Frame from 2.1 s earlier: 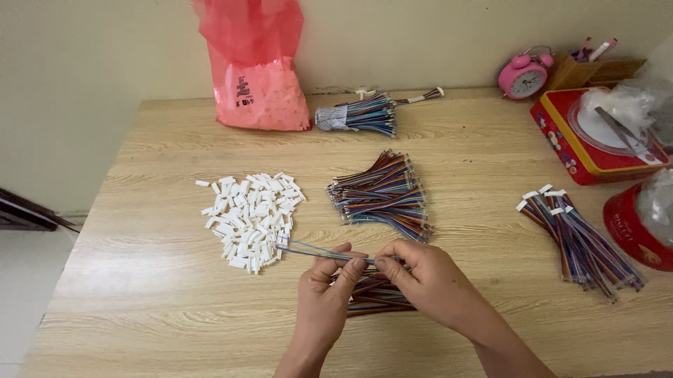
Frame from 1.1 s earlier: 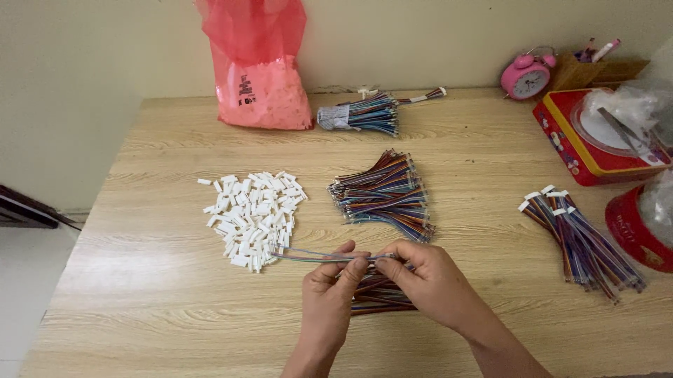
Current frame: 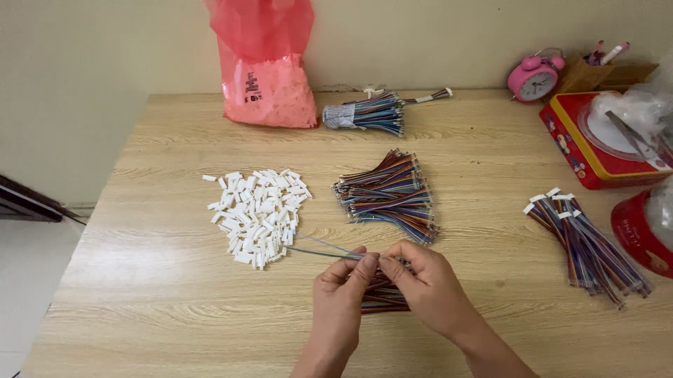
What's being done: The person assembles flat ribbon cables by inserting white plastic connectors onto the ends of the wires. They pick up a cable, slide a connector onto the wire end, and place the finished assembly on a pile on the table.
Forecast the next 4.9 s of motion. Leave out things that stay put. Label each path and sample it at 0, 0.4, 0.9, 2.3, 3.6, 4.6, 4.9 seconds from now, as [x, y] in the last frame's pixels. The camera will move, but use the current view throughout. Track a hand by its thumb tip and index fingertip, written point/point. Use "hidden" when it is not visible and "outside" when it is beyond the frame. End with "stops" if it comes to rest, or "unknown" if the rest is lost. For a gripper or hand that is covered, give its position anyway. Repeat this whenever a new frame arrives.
narrow blue-purple ribbon cable: [347, 255] [349, 256] [369, 256] [378, 271] [386, 269] [381, 272] [399, 266]
left hand: [369, 261]/[377, 265] [353, 257]/[359, 260] [309, 252]/[317, 255] [355, 263]/[364, 266] [357, 264]/[370, 262] [354, 264]/[362, 276] [336, 262]/[333, 244]
right hand: [382, 261]/[382, 268] [389, 265]/[388, 273] [422, 256]/[418, 265] [371, 269]/[367, 272] [379, 267]/[377, 274] [370, 272]/[371, 278] [378, 263]/[378, 269]

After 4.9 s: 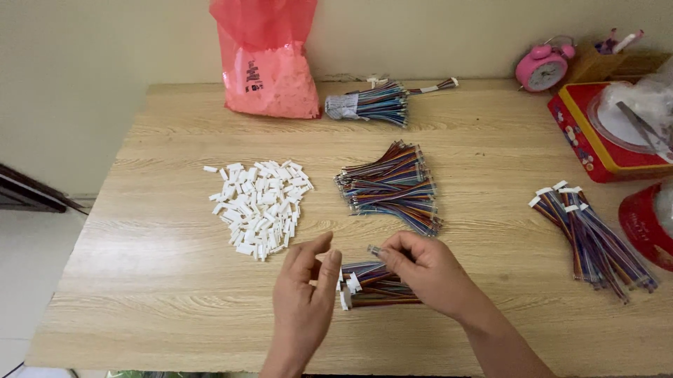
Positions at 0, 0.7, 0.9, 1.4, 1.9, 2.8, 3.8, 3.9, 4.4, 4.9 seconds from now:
narrow blue-purple ribbon cable: [402, 258] [393, 267] [394, 268] [395, 269] [397, 274] [398, 274] [398, 269] stops
left hand: [338, 253]/[335, 235] [347, 271]/[357, 273] [347, 270]/[356, 276] [348, 269]/[357, 272] [349, 269]/[359, 277] [349, 270]/[361, 273] [357, 268]/[367, 264] [357, 269]/[367, 265] [361, 270]/[370, 269] [360, 274]/[370, 273]
right hand: [381, 255]/[380, 261] [374, 270]/[378, 277] [375, 267]/[379, 273] [374, 270]/[382, 277] [374, 277]/[383, 275] [377, 274]/[387, 272] stops

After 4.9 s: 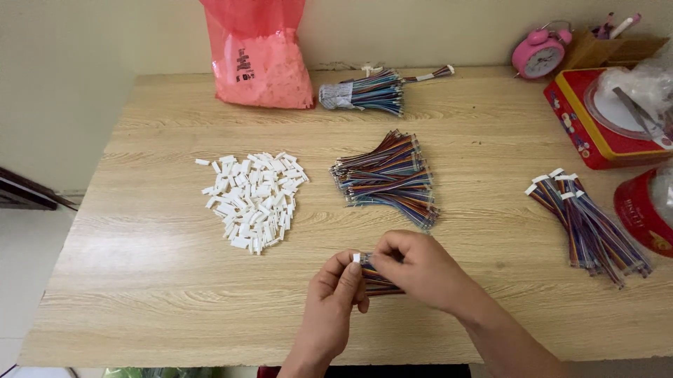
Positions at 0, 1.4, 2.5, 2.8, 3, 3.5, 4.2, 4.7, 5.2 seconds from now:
small white plastic connector: [356, 257] [364, 264] [356, 270] [350, 260] [342, 260] hidden hidden hidden hidden
wide multicolored ribbon cable: hidden hidden hidden hidden hidden [418, 145] [328, 226] [336, 222] [338, 222]
left hand: [356, 264]/[366, 263] [364, 271]/[372, 267] [356, 276]/[363, 274] [347, 266]/[352, 262] [345, 266]/[337, 252] [361, 266]/[359, 251] [354, 240]/[357, 245] [364, 243]/[375, 249] [365, 249]/[373, 251]
right hand: [374, 260]/[382, 264] [379, 268]/[386, 267] [365, 273]/[372, 270] [372, 234]/[378, 234] [428, 171]/[444, 160] [472, 140]/[469, 123] [380, 244]/[364, 248] [381, 246]/[373, 261] [380, 248]/[377, 250]

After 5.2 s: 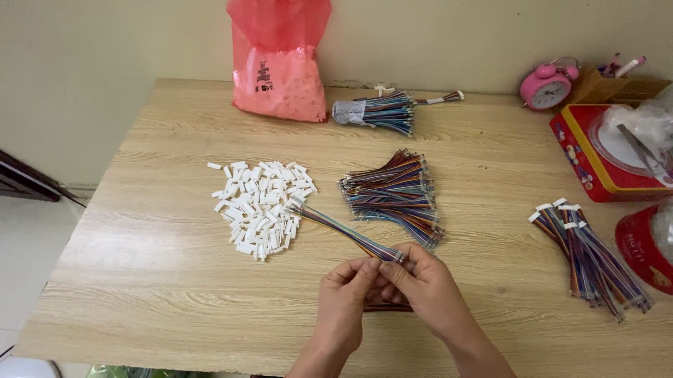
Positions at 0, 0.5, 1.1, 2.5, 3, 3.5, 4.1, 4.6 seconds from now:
wide multicolored ribbon cable: [347, 234] [345, 237] [342, 235] [343, 250] [358, 246] [379, 245] [391, 262] [395, 268]
left hand: [373, 263]/[380, 265] [373, 266]/[382, 271] [378, 268]/[384, 278] [366, 262]/[371, 274] [333, 246]/[341, 247] [323, 241]/[330, 244] [357, 255]/[362, 264] [365, 259]/[373, 257]
right hand: [387, 263]/[384, 264] [391, 262]/[383, 260] [393, 258]/[383, 257] [390, 271]/[382, 259] [408, 270]/[400, 258] [419, 253]/[417, 249] [373, 259]/[366, 250] [377, 268]/[368, 266]

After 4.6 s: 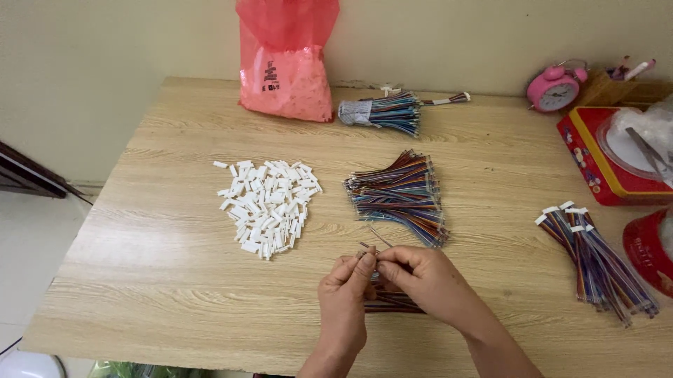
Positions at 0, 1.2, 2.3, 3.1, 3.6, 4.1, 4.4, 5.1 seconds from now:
wide multicolored ribbon cable: [400, 267] [398, 269] [403, 260] [415, 284] [424, 288] [426, 287] stops
long white plastic connector: hidden hidden [358, 246] [357, 269] [361, 272] stops
left hand: [370, 258]/[378, 255] [361, 261]/[375, 269] [351, 252]/[350, 248] [352, 268]/[360, 249] [353, 269]/[363, 256] [355, 271]/[366, 259] [357, 273]/[366, 260] [360, 277]/[366, 263]
right hand: [382, 267]/[373, 264] [378, 272]/[379, 282] [379, 257]/[375, 263] [383, 282]/[387, 292] [381, 291]/[395, 300] stops

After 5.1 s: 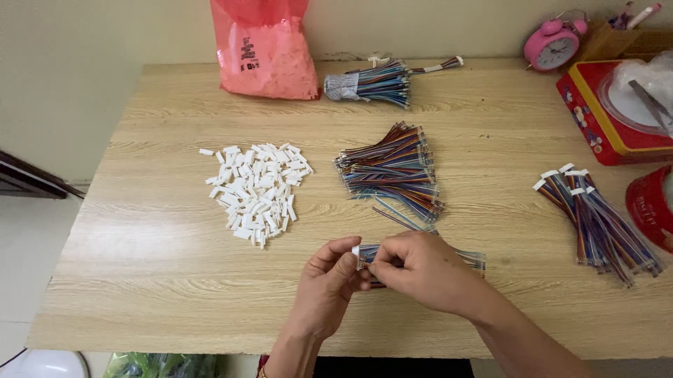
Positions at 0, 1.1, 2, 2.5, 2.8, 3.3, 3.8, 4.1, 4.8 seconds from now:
wide multicolored ribbon cable: [422, 259] [426, 259] [433, 256] [435, 259] [439, 257] [434, 259] [393, 257] [380, 247] [388, 258]
long white plastic connector: [355, 254] [358, 255] [359, 252] [362, 254] [366, 255] [367, 254] [344, 245] [326, 242] [338, 263]
thin blue-purple wire strip: hidden hidden hidden hidden hidden hidden [393, 235] [383, 231] [370, 224]
left hand: [351, 255]/[357, 242] [352, 257]/[359, 241] [353, 253]/[360, 240] [358, 258]/[363, 244] [361, 258]/[365, 244] [361, 257]/[366, 246] [336, 247]/[344, 235] [318, 241]/[327, 228] [329, 243]/[329, 234]
right hand: [374, 268]/[386, 274] [376, 268]/[385, 275] [378, 271]/[388, 270] [380, 267]/[387, 268] [382, 268]/[390, 270] [377, 266]/[388, 271] [379, 257]/[376, 245] [418, 234]/[415, 222] [403, 236]/[405, 245]

